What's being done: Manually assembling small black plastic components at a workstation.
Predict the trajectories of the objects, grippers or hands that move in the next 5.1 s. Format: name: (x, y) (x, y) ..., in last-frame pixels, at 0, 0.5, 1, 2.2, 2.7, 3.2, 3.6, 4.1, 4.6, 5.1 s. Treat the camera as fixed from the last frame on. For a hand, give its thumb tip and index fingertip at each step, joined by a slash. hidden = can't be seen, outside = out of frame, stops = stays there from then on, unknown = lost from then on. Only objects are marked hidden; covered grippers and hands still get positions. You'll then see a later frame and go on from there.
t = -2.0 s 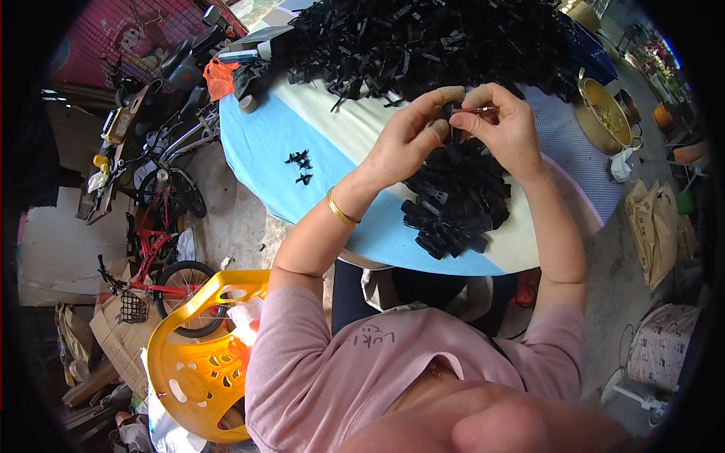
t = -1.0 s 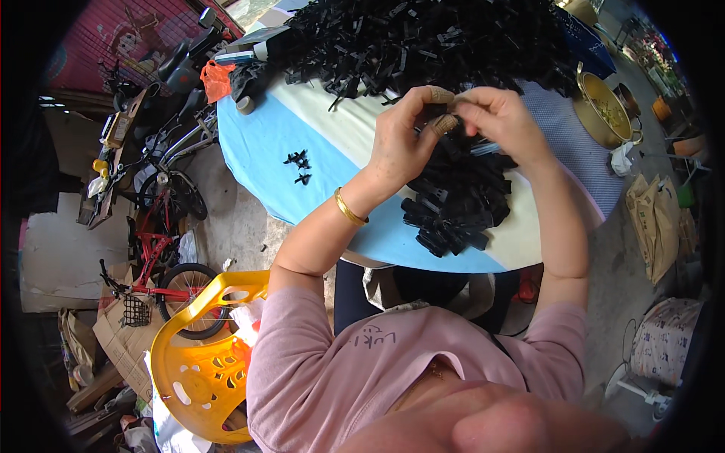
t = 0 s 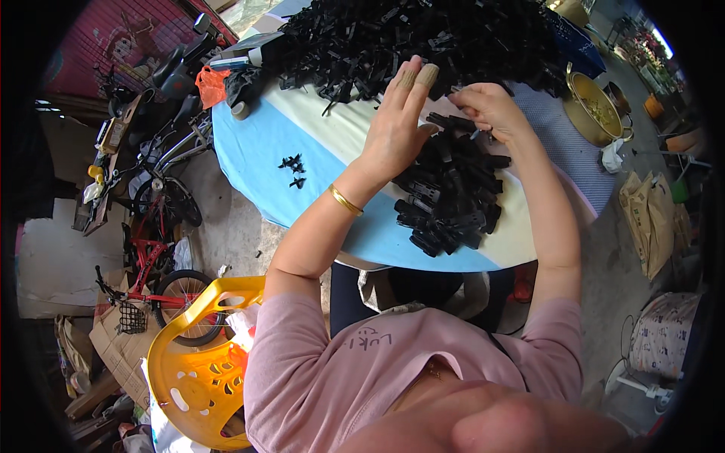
small metal trimming tool: (460, 92) (440, 104) (440, 109) (431, 128) (461, 116) (441, 114) (444, 112) (484, 96) (472, 88) (453, 102)
small black plastic component: (442, 88) (415, 97) (423, 108) (432, 121) (443, 132) (430, 106) (432, 114) (450, 164) hidden hidden
small black plastic component: hidden hidden hidden hidden hidden hidden hidden (473, 100) (454, 88) (427, 100)
left hand: (432, 125)/(433, 71) (431, 110)/(416, 65) (442, 121)/(436, 85) (445, 146)/(436, 72) (436, 145)/(434, 123) (434, 117)/(430, 93) (433, 124)/(431, 106) (460, 179)/(467, 152) (422, 98)/(423, 90) (417, 104)/(427, 91)
right hand: (453, 95)/(453, 104) (444, 98)/(431, 97) (441, 110)/(434, 112) (440, 125)/(436, 106) (455, 130)/(442, 114) (445, 113)/(441, 116) (444, 117)/(443, 128) (484, 106)/(483, 94) (470, 100)/(465, 82) (457, 104)/(449, 78)

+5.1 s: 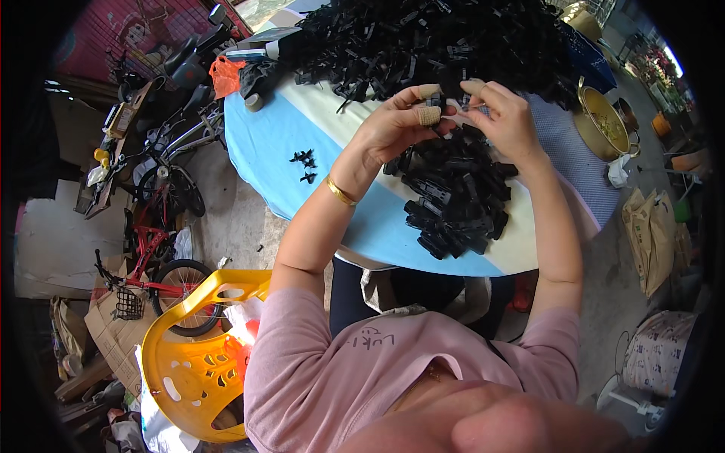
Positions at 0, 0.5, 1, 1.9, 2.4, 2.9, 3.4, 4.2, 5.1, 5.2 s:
small metal trimming tool: (468, 109) (449, 113) (451, 115) (454, 122) (463, 117) (483, 119) (464, 120) (532, 89) (466, 137) (465, 138)
small black plastic component: (443, 104) (440, 111) (438, 107) (439, 120) (445, 125) (463, 136) (453, 112) (457, 157) hidden hidden
small black plastic component: hidden hidden hidden hidden hidden hidden hidden (516, 93) (445, 127) (447, 130)
left hand: (434, 107)/(443, 96) (454, 128)/(446, 93) (449, 121)/(444, 96) (451, 131)/(442, 110) (467, 146)/(450, 91) (456, 146)/(457, 131) (453, 125)/(451, 104) (470, 168)/(475, 146) (438, 114)/(464, 117) (440, 119)/(463, 116)
right hand: (471, 111)/(466, 84) (458, 114)/(447, 112) (457, 120)/(443, 116) (459, 124)/(448, 124) (457, 127)/(458, 112) (473, 129)/(466, 118) (467, 117)/(464, 120) (520, 86)/(521, 84) (471, 137)/(464, 118) (471, 137)/(465, 119)

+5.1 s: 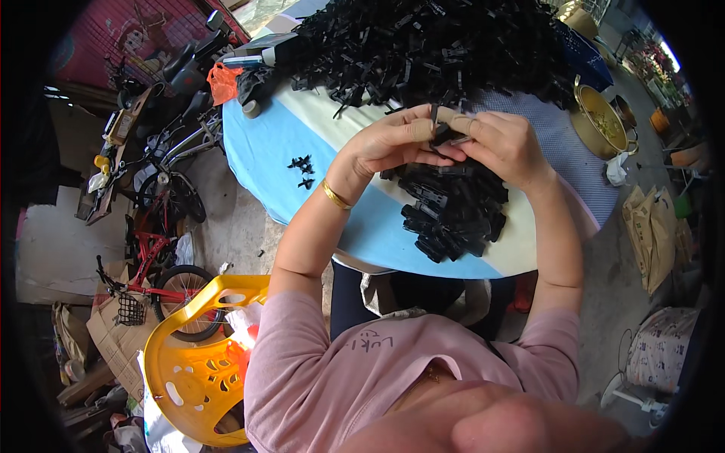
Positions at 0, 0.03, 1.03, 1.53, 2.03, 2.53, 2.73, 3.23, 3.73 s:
small metal trimming tool: (461, 140) (460, 141) (451, 123) (450, 124) (479, 108) (474, 123) (465, 114) (457, 124) (502, 86)
small black plastic component: (439, 130) (441, 133) (440, 117) (434, 125) (451, 122) (455, 136) (446, 111) (447, 122) (461, 172)
left hand: (432, 118)/(459, 120) (433, 123)/(457, 119) (447, 132)/(443, 105) (445, 132)/(441, 111) (452, 137)/(439, 85) (456, 151)/(454, 142) (450, 129)/(442, 120) (447, 132)/(442, 115) (471, 185)/(479, 167)
right hand: (466, 140)/(458, 121) (466, 140)/(459, 122) (457, 127)/(450, 129) (454, 128)/(445, 130) (463, 120)/(464, 108) (464, 139)/(455, 125) (471, 116)/(465, 115) (459, 127)/(458, 136) (499, 92)/(500, 78)

